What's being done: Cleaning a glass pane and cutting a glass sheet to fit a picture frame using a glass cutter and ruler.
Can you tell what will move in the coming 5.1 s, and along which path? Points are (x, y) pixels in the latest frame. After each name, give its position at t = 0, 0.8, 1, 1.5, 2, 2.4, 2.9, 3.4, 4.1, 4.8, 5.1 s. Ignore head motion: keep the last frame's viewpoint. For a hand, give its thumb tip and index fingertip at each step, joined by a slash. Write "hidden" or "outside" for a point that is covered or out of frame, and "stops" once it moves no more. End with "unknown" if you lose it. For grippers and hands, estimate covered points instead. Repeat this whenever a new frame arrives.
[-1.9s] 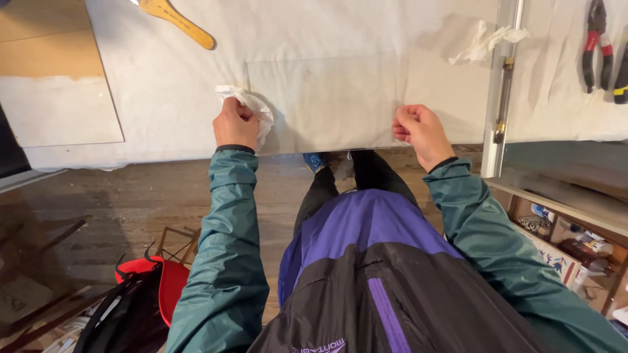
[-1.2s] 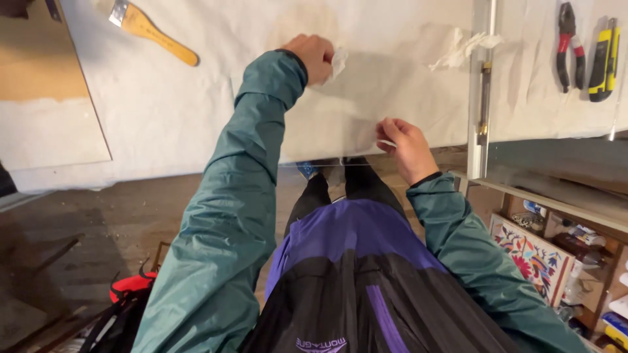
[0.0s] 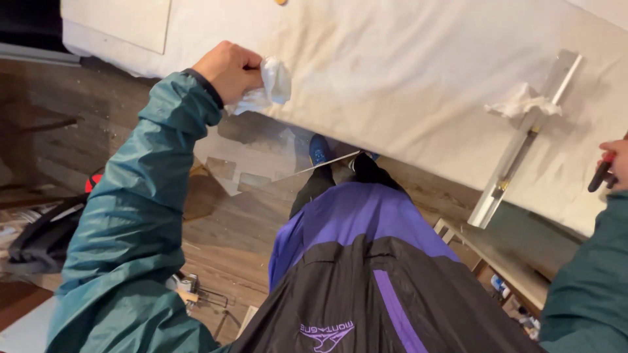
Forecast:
clear glass pane: (270, 137) (233, 159) (235, 157) (239, 160) (238, 159) (239, 157) (237, 154) (237, 152) (238, 150) (282, 128) (292, 130)
crumpled white paper towel: (267, 86) (237, 117) (238, 117) (235, 124) (237, 123) (240, 122) (241, 118) (241, 116) (242, 114) (281, 85) (289, 85)
red and black pliers: (607, 167) (311, 136) (310, 132) (309, 132) (307, 133) (314, 136) (319, 142) (318, 142) (340, 129) outside outside
thin glass offcut strip: hidden hidden hidden hidden hidden hidden hidden hidden (321, 141) outside outside
left hand: (264, 77)/(265, 72) (234, 110)/(238, 104) (233, 109)/(238, 104) (241, 113)/(242, 110) (241, 114)/(244, 111) (238, 114)/(244, 111) (237, 110)/(246, 106) (237, 109)/(247, 104) (238, 107)/(245, 104) (278, 78)/(278, 78) (287, 76)/(286, 75)
right hand: (611, 140)/(609, 145) (355, 136)/(337, 122) (356, 133)/(337, 120) (353, 136)/(343, 127) (348, 138)/(346, 132) (342, 146)/(351, 136) (348, 151)/(351, 140) (350, 152)/(350, 142) (367, 144)/(372, 134) outside outside

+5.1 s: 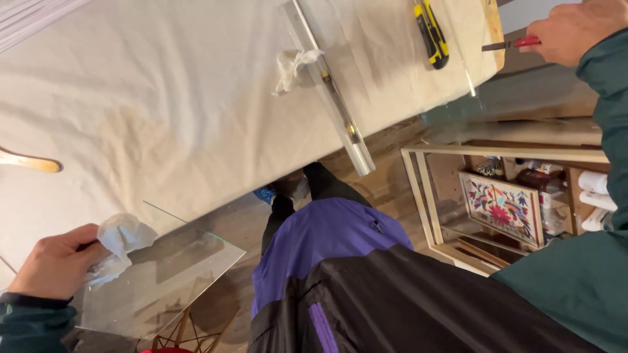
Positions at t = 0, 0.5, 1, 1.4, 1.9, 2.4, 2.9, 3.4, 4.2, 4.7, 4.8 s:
clear glass pane: (157, 270) (164, 259) (172, 200) (191, 221) (217, 193) (226, 186) (223, 185) (217, 198) (206, 208) (202, 202) (205, 196)
crumpled white paper towel: (120, 245) (132, 230) (101, 198) (104, 230) (164, 209) (175, 206) (219, 261) (210, 273) (224, 266) (230, 257) (226, 260)
red and black pliers: (520, 43) (515, 32) (380, 86) (327, 134) (217, 291) stops
left hand: (108, 245)/(112, 240) (117, 233)/(123, 226) (88, 201)/(88, 193) (92, 235)/(95, 225) (148, 207)/(153, 200) (155, 204)/(167, 192) (205, 266)/(210, 249) (205, 278)/(202, 271) (234, 281)/(224, 258) (227, 259)/(225, 250) (223, 261)/(220, 251)
right hand: (533, 43)/(541, 38) (530, 24)/(532, 22) (400, 101)/(407, 82) (368, 118)/(379, 95) (268, 255)/(261, 223) (271, 257)/(268, 224) (265, 259)/(263, 229) (271, 253)/(270, 221) (250, 261)/(257, 230) (254, 265)/(254, 237) (255, 266)/(256, 238)

